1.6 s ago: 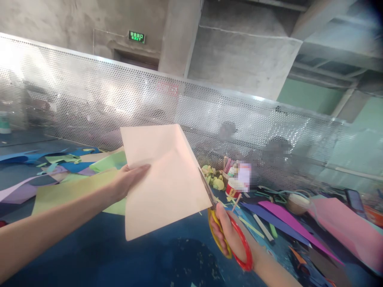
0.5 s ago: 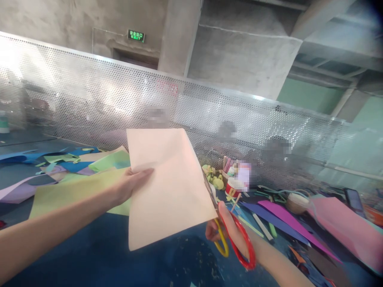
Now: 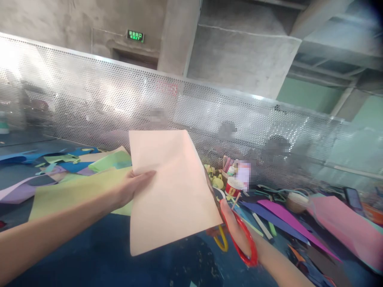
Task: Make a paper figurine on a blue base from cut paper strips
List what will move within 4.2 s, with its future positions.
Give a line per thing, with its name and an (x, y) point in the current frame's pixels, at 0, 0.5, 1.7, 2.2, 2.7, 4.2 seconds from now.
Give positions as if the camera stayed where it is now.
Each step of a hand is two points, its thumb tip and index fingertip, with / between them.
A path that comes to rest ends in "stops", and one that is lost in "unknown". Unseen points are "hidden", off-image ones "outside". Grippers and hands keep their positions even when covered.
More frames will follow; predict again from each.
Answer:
peach paper sheet: (171, 191) (171, 191) (171, 192) (174, 197) (175, 198) (175, 206)
left hand: (156, 174)/(158, 173) (156, 174)/(158, 172) (157, 174)/(160, 175) (160, 179)/(164, 180) (159, 179)/(164, 180) (162, 184)/(167, 184)
right hand: (219, 198)/(209, 228) (221, 199)/(226, 240) (217, 199)/(202, 220) (221, 196)/(201, 197) unknown

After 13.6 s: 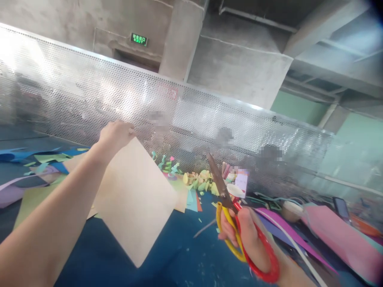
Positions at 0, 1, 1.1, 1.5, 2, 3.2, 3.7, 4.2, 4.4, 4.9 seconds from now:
red and yellow scissors: (232, 214) (218, 260) (217, 264) (218, 267) (218, 267) (218, 267) (218, 267) (218, 267) (215, 241) (222, 209)
long peach paper strip: (293, 243) (182, 206) (183, 206) (192, 199) (210, 186) (193, 194) (208, 216) (191, 173) (182, 164) (166, 164)
left hand: (139, 132)/(135, 129) (180, 176)/(181, 180) (183, 176)/(183, 182) (195, 173)/(201, 179) (204, 201)/(210, 206) (196, 185)/(192, 175) (205, 209)/(206, 209) (188, 173)/(188, 169) (184, 166)/(183, 164) (189, 168)/(187, 167)
right hand: (240, 206)/(235, 239) outside/(240, 281) outside/(243, 284) (194, 230)/(189, 212) (212, 201)/(208, 205) (207, 209)/(204, 209) (215, 208)/(211, 225) outside (229, 259)/(233, 253) (218, 207)/(219, 223)

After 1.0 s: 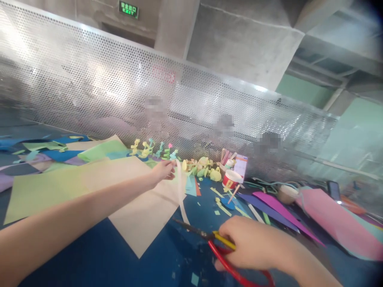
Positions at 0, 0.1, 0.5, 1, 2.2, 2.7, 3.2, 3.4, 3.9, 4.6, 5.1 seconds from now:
red and yellow scissors: (215, 241) (215, 244) (216, 247) (216, 247) (216, 247) (216, 247) (216, 247) (214, 224) (222, 194) (221, 194) (226, 231)
long peach paper strip: (180, 191) (182, 192) (191, 185) (209, 172) (191, 179) (206, 200) (189, 159) (179, 150) (162, 150) (173, 164) (180, 168)
left hand: (178, 162)/(179, 167) (181, 163)/(181, 168) (193, 158)/(200, 164) (202, 186)/(209, 191) (194, 171)/(191, 162) (204, 194)/(204, 194) (186, 159)/(186, 155) (182, 152)/(180, 150) (187, 154)/(185, 152) (199, 169)/(197, 169) (195, 165)/(199, 178)
right hand: (221, 267)/(237, 259) (234, 273)/(240, 261) (192, 214)/(188, 197) (211, 186)/(206, 190) (205, 194)/(202, 194) (213, 193)/(210, 209) (244, 283)/(240, 265) (227, 239)/(230, 234) (217, 191)/(217, 207) (212, 189)/(212, 205) (231, 244)/(252, 256)

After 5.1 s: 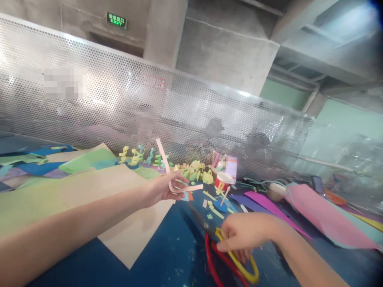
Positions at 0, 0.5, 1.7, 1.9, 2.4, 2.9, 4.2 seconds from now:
red and yellow scissors: (214, 236) (235, 272) (235, 272) (223, 250) (226, 244) (234, 237) (225, 211)
long peach paper strip: (169, 174) (221, 243) (268, 240) (223, 230) (223, 230) (223, 230) (262, 270)
stick on round blue base: (223, 202) hidden (191, 201) (185, 212) (186, 224) (186, 224) (187, 227)
left hand: (183, 170)/(188, 182) (245, 206)/(260, 263) (199, 189)/(200, 194) (190, 199)/(189, 210) (191, 213)/(192, 220) (191, 213)/(196, 215) (192, 212)/(194, 211)
right hand: (221, 249)/(243, 259) (218, 185)/(207, 182) (235, 217)/(225, 211) (235, 255)/(231, 247) (237, 262)/(233, 251) (246, 252)/(242, 241) (232, 200)/(228, 201)

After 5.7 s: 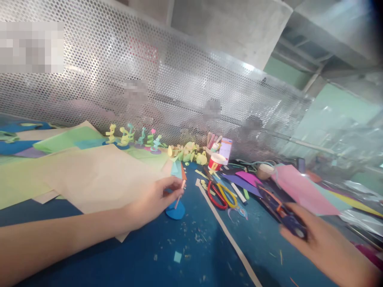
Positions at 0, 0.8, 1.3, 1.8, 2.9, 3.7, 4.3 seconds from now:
dark blue glue gun: hidden (218, 216) (218, 218) (218, 218) (267, 211) (280, 228) (280, 228)

